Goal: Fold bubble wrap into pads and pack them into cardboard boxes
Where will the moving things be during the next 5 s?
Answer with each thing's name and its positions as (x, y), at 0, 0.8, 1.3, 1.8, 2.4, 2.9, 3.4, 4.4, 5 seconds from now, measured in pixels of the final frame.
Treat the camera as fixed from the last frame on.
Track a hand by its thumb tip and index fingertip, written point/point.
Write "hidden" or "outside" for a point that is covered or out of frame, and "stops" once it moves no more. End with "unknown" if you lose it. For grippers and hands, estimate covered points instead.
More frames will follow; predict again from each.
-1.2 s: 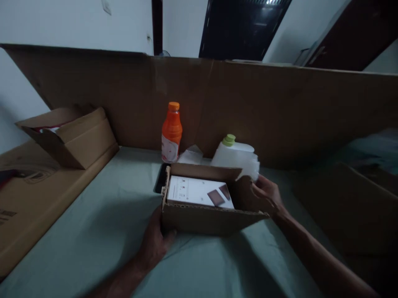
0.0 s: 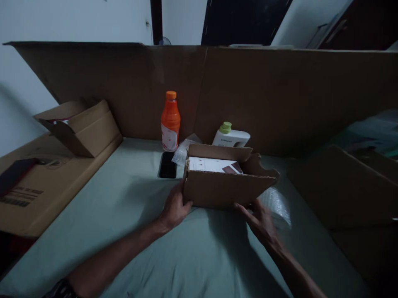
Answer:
cardboard box with white carton: (223, 180) (202, 167) (205, 169) (200, 169) (204, 174) stops
bubble wrap sheet: (275, 207) (275, 207) (275, 207) (275, 207) (293, 222) outside outside outside (229, 279)
black phone: (168, 165) (168, 165) (163, 166) (159, 167) (160, 173) stops
left hand: (190, 201)/(189, 183) (177, 189)/(175, 173) (161, 179)/(161, 164) (162, 181)/(161, 166) (164, 240)/(165, 223) (214, 276)/(208, 237) (211, 264)/(206, 253) (208, 251)/(199, 255) (203, 231)/(203, 233)
right hand: (234, 202)/(237, 196) (215, 188)/(220, 181) (215, 190)/(219, 182) (216, 191)/(217, 181) (296, 211)/(289, 210) (268, 256)/(256, 258) (239, 260)/(230, 254) outside/(240, 289) outside/(237, 276)

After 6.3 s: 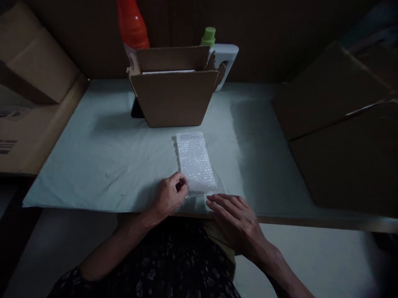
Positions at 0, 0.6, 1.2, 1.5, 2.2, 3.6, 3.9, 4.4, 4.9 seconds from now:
bubble wrap sheet: (195, 164) (194, 159) (191, 163) (188, 159) (187, 163) (191, 166) (228, 79) (216, 58) (208, 68)
left hand: (185, 184)/(188, 185) (190, 201)/(196, 187) (185, 182)/(188, 167) (185, 179)/(184, 165) (179, 167)/(178, 159) (183, 175)/(190, 172) (172, 132)/(182, 132) (181, 147)/(185, 143) (180, 150)/(186, 145)
right hand: (217, 212)/(206, 206) (205, 195)/(198, 192) (207, 198)/(197, 193) (198, 177)/(190, 172) (198, 180)/(190, 171) (191, 164)/(191, 162) (224, 59)/(228, 69) (218, 52)/(227, 53) (210, 70)/(210, 69)

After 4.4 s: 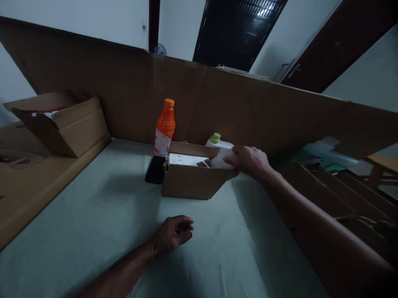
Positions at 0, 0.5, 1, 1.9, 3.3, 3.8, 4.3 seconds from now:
cardboard box with white carton: (195, 173) (195, 173) (195, 173) (202, 177) (277, 202) (289, 199) hidden
bubble wrap sheet: (223, 159) (216, 161) (214, 164) (389, 236) stops
left hand: (195, 234)/(194, 224) (192, 236)/(195, 226) (192, 237)/(195, 228) (185, 193)/(174, 171) unknown
right hand: (226, 158)/(231, 159) (218, 163)/(216, 160) (216, 161)/(212, 162) (221, 187)/(221, 180) (270, 251)/(277, 232) (277, 243)/(283, 227) (284, 244)/(275, 238)

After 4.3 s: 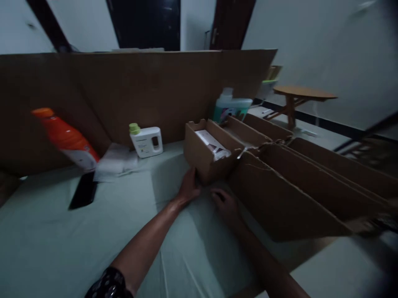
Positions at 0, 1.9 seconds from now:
right hand: (214, 194)/(210, 191) (122, 233)/(121, 228)

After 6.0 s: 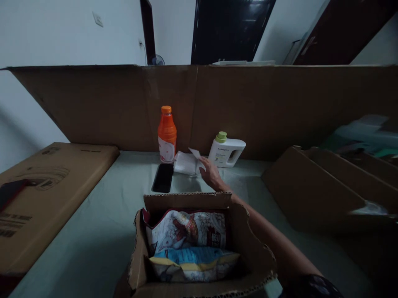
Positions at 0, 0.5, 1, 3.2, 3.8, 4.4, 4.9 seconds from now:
cardboard box with snack bags: (196, 247) (182, 238) (182, 238) (199, 183) (192, 185) (199, 195) (199, 195)
bubble wrap sheet: (197, 159) (263, 197) (264, 216) (264, 216) (308, 220) outside outside
left hand: (149, 247)/(145, 229) (148, 284)/(149, 266) (148, 286)/(144, 263) (171, 218)/(166, 197) (169, 216)/(157, 192) outside outside
right hand: (200, 168)/(196, 158) (283, 220)/(285, 202) outside/(230, 242) (270, 270)/(262, 247) (326, 223)/(314, 217) outside/(306, 286) outside

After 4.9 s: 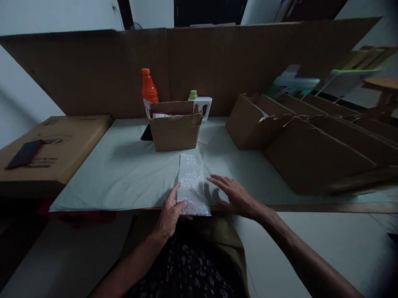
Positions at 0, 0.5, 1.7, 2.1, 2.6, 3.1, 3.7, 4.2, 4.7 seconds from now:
bubble wrap sheet: (193, 185) (189, 177) (192, 176) (191, 181) (193, 178) (191, 186) (188, 184) (190, 171) hidden
left hand: (190, 199)/(181, 183) (178, 194)/(173, 175) (183, 182)/(185, 175) (183, 188)/(187, 180) (181, 182)/(175, 172) (191, 185)/(189, 183) (187, 184)/(188, 181) (175, 154)/(175, 143) (161, 132)/(166, 129)
right hand: (215, 198)/(205, 180) (198, 191)/(194, 181) (199, 192)/(194, 187) (198, 191)/(193, 185) (200, 182)/(197, 177) (196, 189)/(195, 175) (193, 184)/(191, 181) (191, 166)/(193, 171) unknown

